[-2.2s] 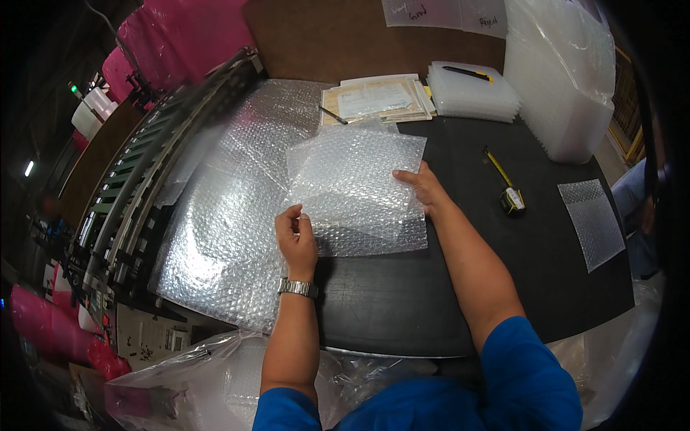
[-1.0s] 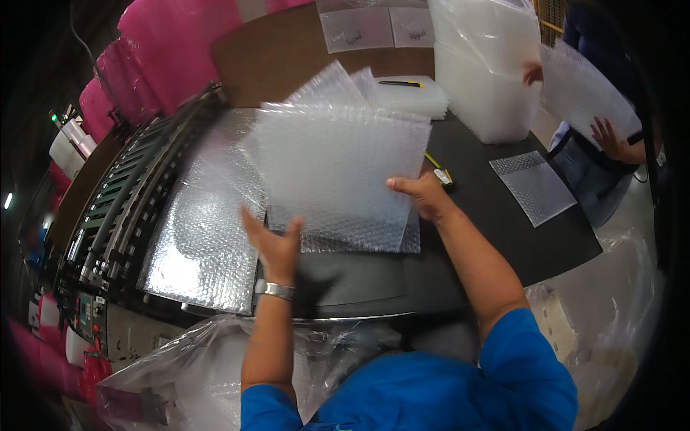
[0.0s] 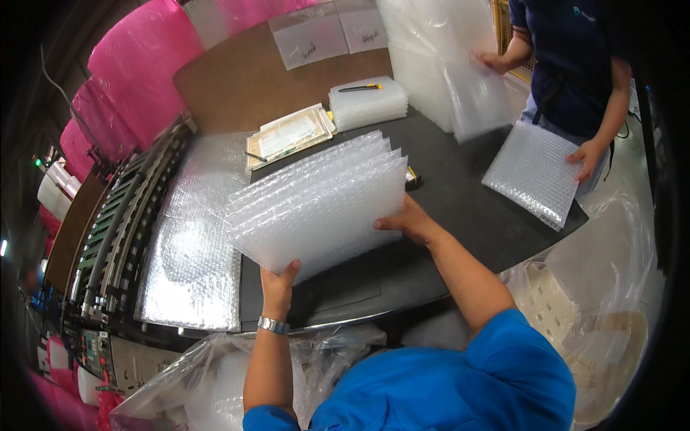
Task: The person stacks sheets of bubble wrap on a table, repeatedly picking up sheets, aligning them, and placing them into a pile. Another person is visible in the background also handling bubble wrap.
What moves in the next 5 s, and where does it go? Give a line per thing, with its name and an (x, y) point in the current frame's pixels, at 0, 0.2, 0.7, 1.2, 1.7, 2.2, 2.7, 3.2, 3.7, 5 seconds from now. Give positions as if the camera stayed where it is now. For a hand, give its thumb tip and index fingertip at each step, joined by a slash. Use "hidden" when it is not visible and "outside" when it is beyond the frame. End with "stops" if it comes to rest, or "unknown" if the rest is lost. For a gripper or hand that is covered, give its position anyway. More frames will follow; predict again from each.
stack of bubble wrap sheets: (320, 207) (307, 206) (274, 199) (236, 200) (184, 216) (186, 222) (186, 219) (310, 224) (489, 253) (485, 173)
left hand: (300, 261)/(273, 239) (285, 260)/(229, 249) (262, 266)/(236, 248) (249, 268)/(220, 270) (207, 277)/(180, 283) (183, 270)/(195, 257) (181, 266)/(195, 250) (315, 288)/(310, 270) (359, 297)/(353, 279) (370, 302)/(365, 288)
right hand: (378, 225)/(376, 183) (368, 221)/(366, 182) (341, 177)/(332, 70) (343, 211)/(348, 179) (353, 243)/(346, 221) (353, 243)/(348, 225) (353, 244)/(347, 226) (357, 246)/(360, 216) (545, 263)/(536, 239) (377, 249)/(368, 225)

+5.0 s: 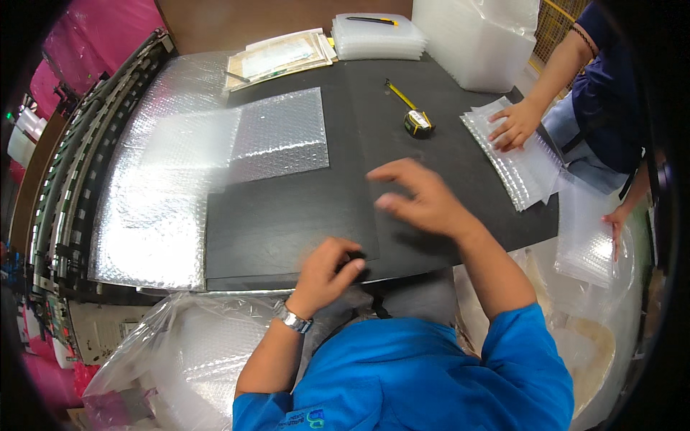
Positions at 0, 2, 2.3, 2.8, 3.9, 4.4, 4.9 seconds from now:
yellow and black tape measure: (417, 124) (429, 114) (447, 121) (438, 124) stops
left hand: (361, 266)/(356, 248) (362, 188)/(361, 174) (358, 186)/(358, 172) stops
right hand: (384, 206)/(376, 173) (419, 116)/(435, 100) (465, 112)/(444, 113) (451, 109)/(445, 109) stops

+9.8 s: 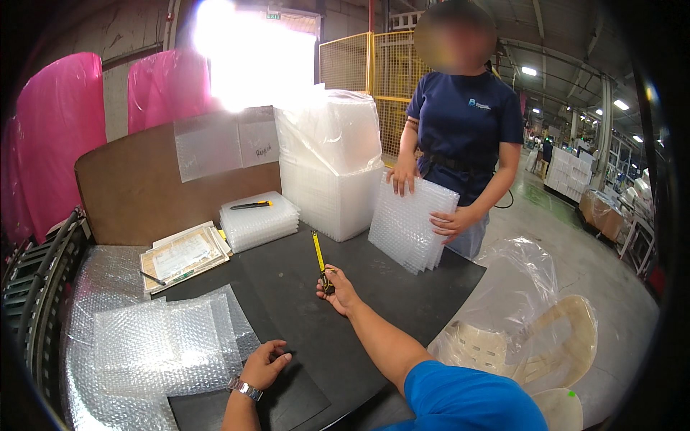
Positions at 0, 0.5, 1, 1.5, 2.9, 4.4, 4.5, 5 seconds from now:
stack of bubble wrap sheets: (172, 343) (172, 343) (172, 343) (172, 343) (158, 358) (173, 352) (174, 353) (223, 357)
yellow and black tape measure: (328, 286) (328, 284) (328, 285) (318, 283) (311, 281) stops
left hand: (290, 358)/(283, 345) (290, 358)/(283, 345) (292, 358)/(286, 345) (295, 358)/(288, 345) (285, 342)/(282, 332) (105, 342)/(80, 331) (123, 353)/(95, 345) (179, 365)/(149, 355)
right hand: (328, 271)/(325, 267) (328, 271)/(325, 267) (326, 272)/(326, 266) (313, 291)/(317, 269) (230, 311)/(233, 307) (224, 314)/(217, 311) (223, 313)/(216, 311) (252, 329)/(238, 312)

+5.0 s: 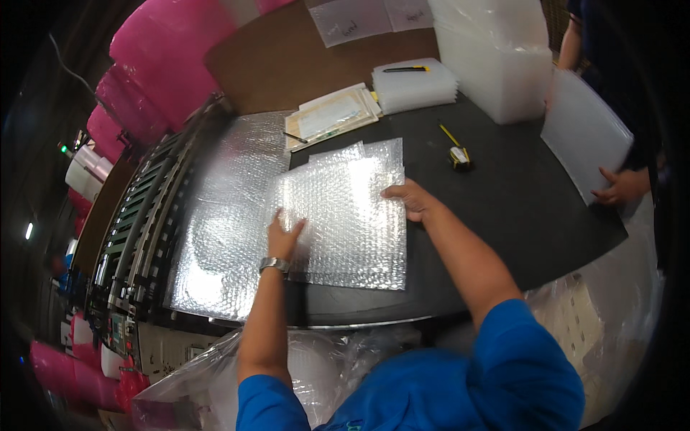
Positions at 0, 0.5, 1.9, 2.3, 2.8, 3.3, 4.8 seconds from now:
stack of bubble wrap sheets: (340, 218) (382, 230) (403, 214) (415, 214) (495, 134) (475, 138) (431, 187)
single bubble wrap sheet: hidden hidden (310, 198) (310, 198) (347, 187) (323, 177) (366, 245)
left hand: (302, 221)/(276, 210) (314, 222)/(288, 207) (337, 230)/(333, 212) (376, 236)/(355, 212) (363, 229)/(347, 203) (301, 197)/(300, 192) (318, 229)/(303, 211)
right hand: (383, 194)/(374, 175) (430, 205)/(424, 168) (461, 200)/(463, 179) (464, 208)/(458, 181) (524, 175)/(506, 162) (514, 174)/(496, 164) (482, 196)/(462, 195)

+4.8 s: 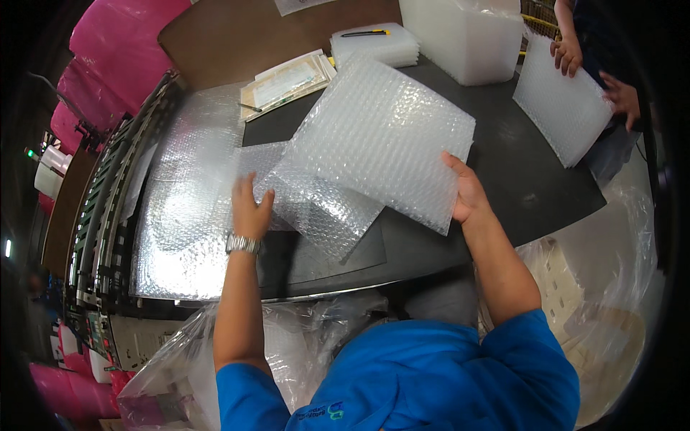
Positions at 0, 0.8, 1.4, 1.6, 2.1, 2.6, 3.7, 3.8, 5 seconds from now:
stack of bubble wrap sheets: (386, 140) (337, 171) (335, 146) (330, 169) (333, 178) (301, 158) (334, 171) (330, 172) (125, 196)
single bubble wrap sheet: (323, 210) (343, 254) hidden hidden hidden hidden hidden hidden hidden
left hand: (272, 196)/(257, 179) (274, 185)/(265, 186) (281, 231)/(268, 209) (289, 242)/(273, 218) (280, 250)/(267, 223) (280, 251)/(204, 188) (313, 240)/(295, 218) (315, 241)/(297, 220) (171, 252)/(132, 271)
right hand: (445, 154)/(424, 154) (381, 160)/(383, 148) (413, 177)/(402, 125) (408, 194)/(397, 137) (407, 210)/(401, 151) (385, 155)/(325, 66) (413, 156)/(400, 104) (402, 170)/(390, 125) (372, 207)/(361, 173)

